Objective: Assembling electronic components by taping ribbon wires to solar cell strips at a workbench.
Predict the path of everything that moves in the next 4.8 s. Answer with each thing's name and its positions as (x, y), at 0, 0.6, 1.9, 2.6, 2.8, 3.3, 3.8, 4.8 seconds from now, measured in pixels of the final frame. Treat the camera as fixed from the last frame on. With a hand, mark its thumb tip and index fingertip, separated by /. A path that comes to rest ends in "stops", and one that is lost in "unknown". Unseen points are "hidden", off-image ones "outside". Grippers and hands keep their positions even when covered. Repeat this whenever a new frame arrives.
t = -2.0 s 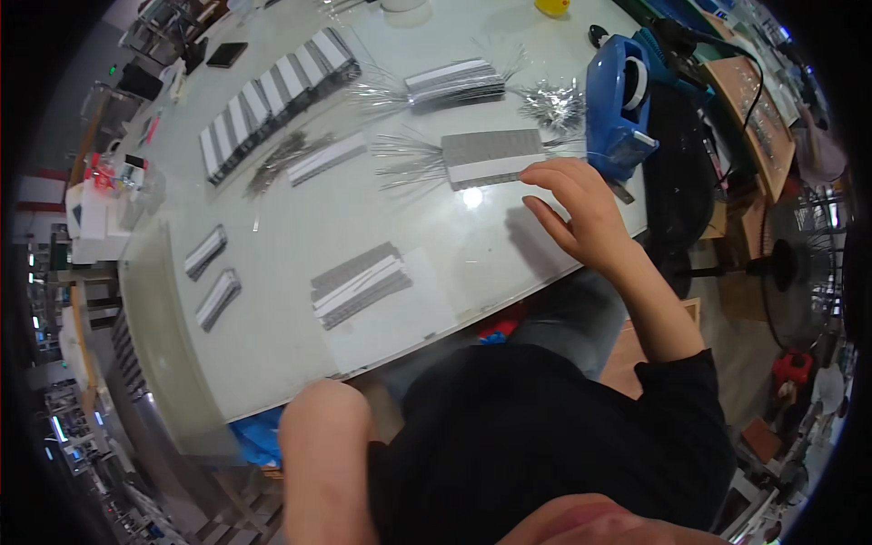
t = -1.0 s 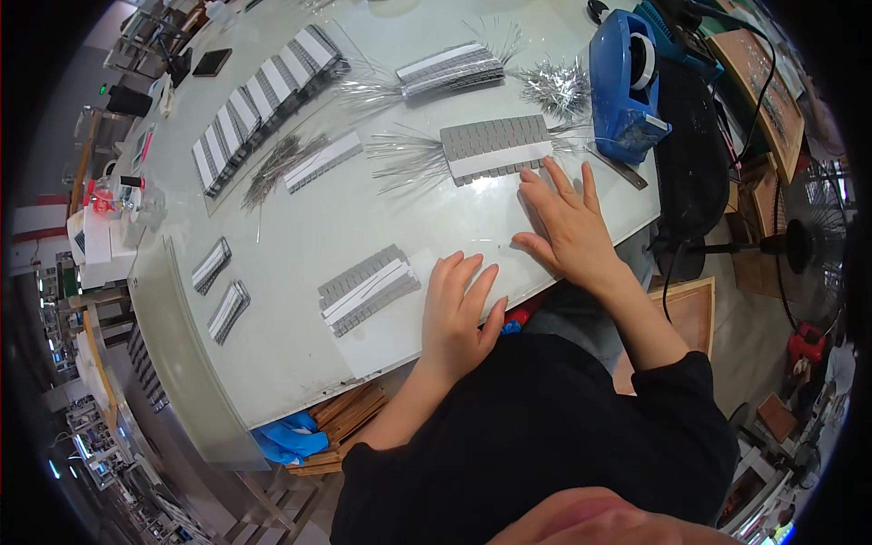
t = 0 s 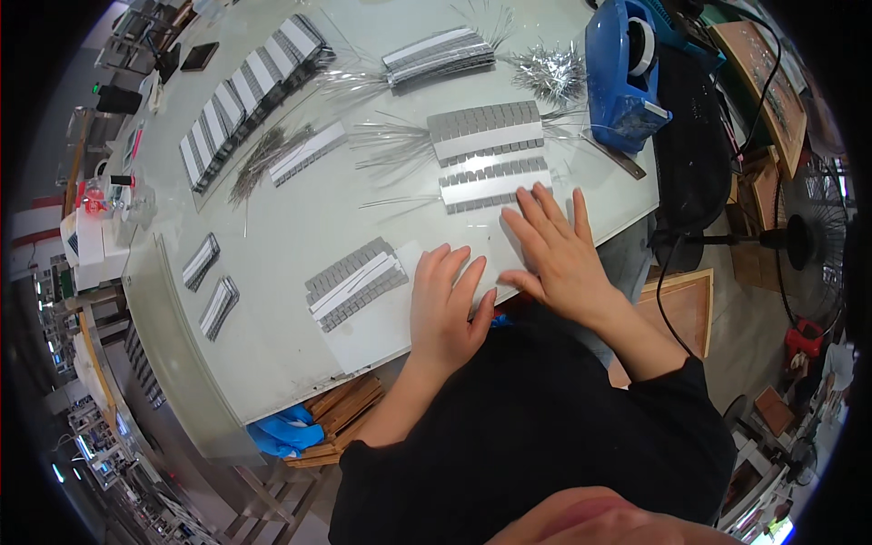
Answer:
grey solar cell strip with white band: (495, 184) (497, 212) (489, 251) stops
stack of taped solar cell strips: (356, 283) (356, 283) (330, 233) (319, 241) stops
left hand: (487, 293)/(482, 260) (485, 278)/(471, 239) (340, 259)/(317, 222) (488, 320)/(484, 283) (489, 318)/(483, 283) (489, 313)/(482, 281) stops
right hand: (506, 275)/(511, 211) (542, 257)/(540, 227) (517, 263)/(494, 228) (556, 273)/(563, 241) (543, 277)/(545, 242) (524, 284)/(521, 247) (516, 283)/(513, 251) (505, 249)/(519, 247)

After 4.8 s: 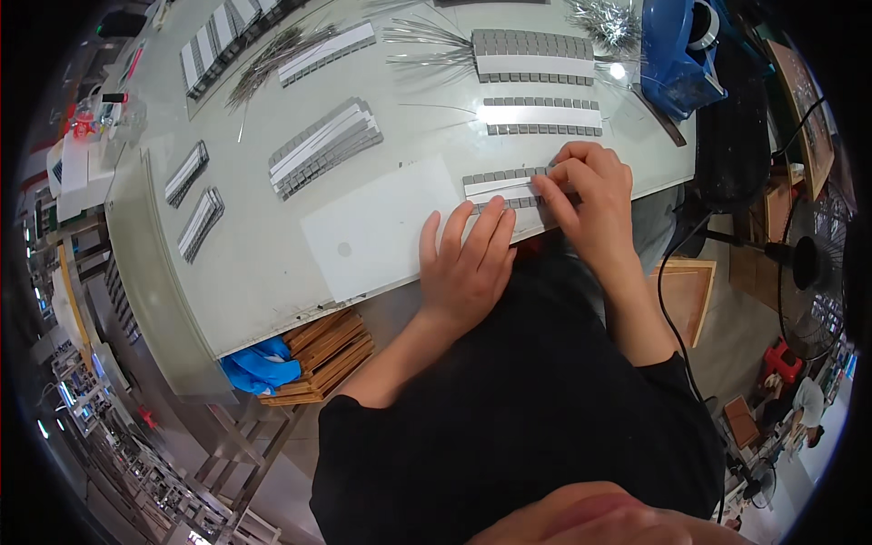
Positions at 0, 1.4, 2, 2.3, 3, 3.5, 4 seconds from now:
small piece of tape: hidden hidden hidden hidden (703, 84) (578, 193) (570, 195)
left hand: (506, 250)/(509, 215) (533, 235)/(531, 197) (529, 242)/(541, 206) (528, 241)/(539, 205) (529, 241)/(543, 205) (535, 241)/(545, 203) (536, 242)/(546, 203)
right hand: (537, 185)/(552, 184) (556, 184)/(564, 175) (568, 177)/(578, 165) (720, 80)/(727, 77) (701, 92)/(723, 101) (591, 196)/(589, 188) (581, 196)/(581, 195)

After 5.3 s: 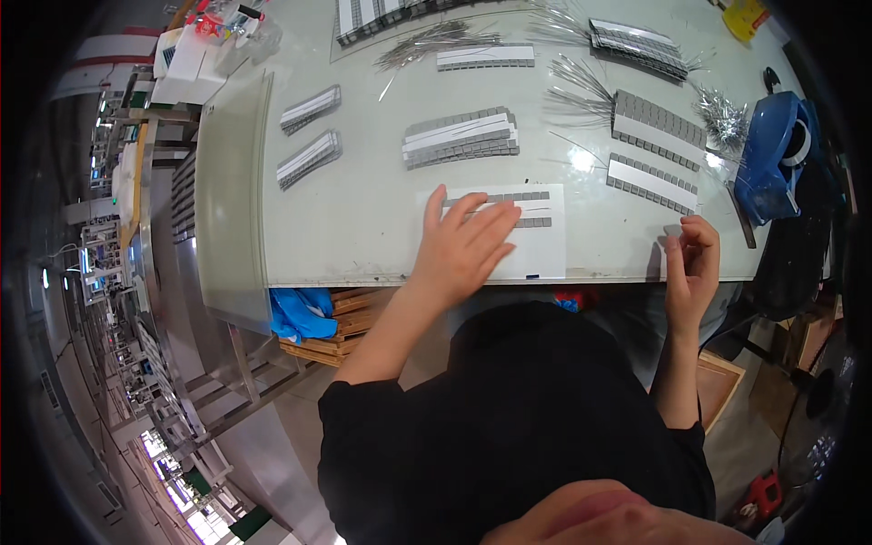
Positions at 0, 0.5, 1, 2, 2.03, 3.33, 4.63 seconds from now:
grey solar cell strip with white band: (496, 210) (496, 226) (466, 130) (460, 137) stops
grey solar cell strip with white band: (653, 184) (653, 184) (653, 184) (632, 216) stops
left hand: (509, 253)/(514, 212) (498, 246)/(487, 213) (446, 148)/(432, 113) (603, 285)/(614, 238) stops
right hand: (671, 243)/(682, 228) (661, 241)/(670, 226) (661, 241)/(671, 224) (658, 264)/(683, 236) (655, 263)/(680, 234) (623, 260)/(641, 227) (652, 222)/(660, 228)

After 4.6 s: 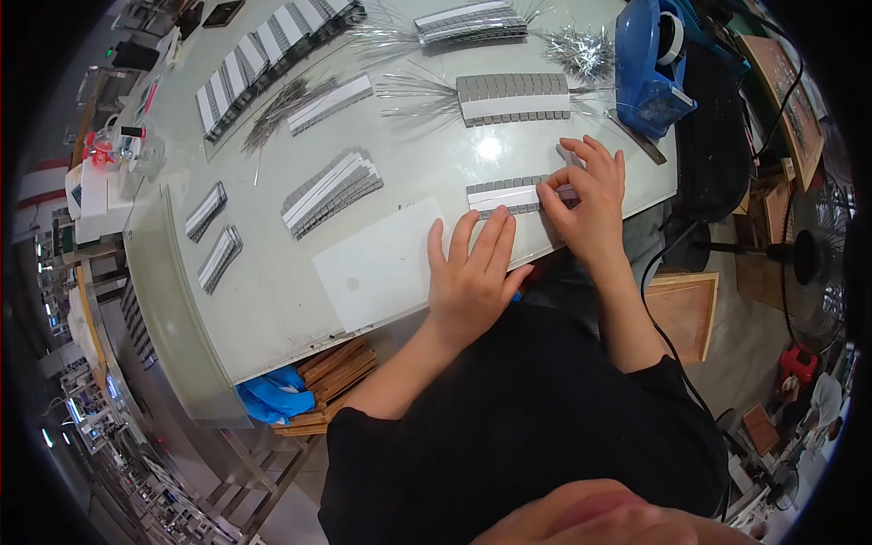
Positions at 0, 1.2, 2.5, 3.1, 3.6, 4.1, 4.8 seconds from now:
small piece of tape: hidden hidden (683, 97) (673, 91) (664, 119) (562, 197) (550, 186)
left hand: (521, 268)/(508, 222) (543, 248)/(530, 201) (543, 255)/(542, 206) (544, 255)/(536, 207) (539, 255)/(537, 209) (546, 256)/(539, 212) (550, 259)/(546, 211)
right hand: (545, 188)/(556, 190) (547, 187)/(557, 184) (685, 121)/(697, 112) (680, 95)/(697, 101) (664, 114)/(687, 122) (576, 203)/(576, 198) (553, 187)/(561, 178)

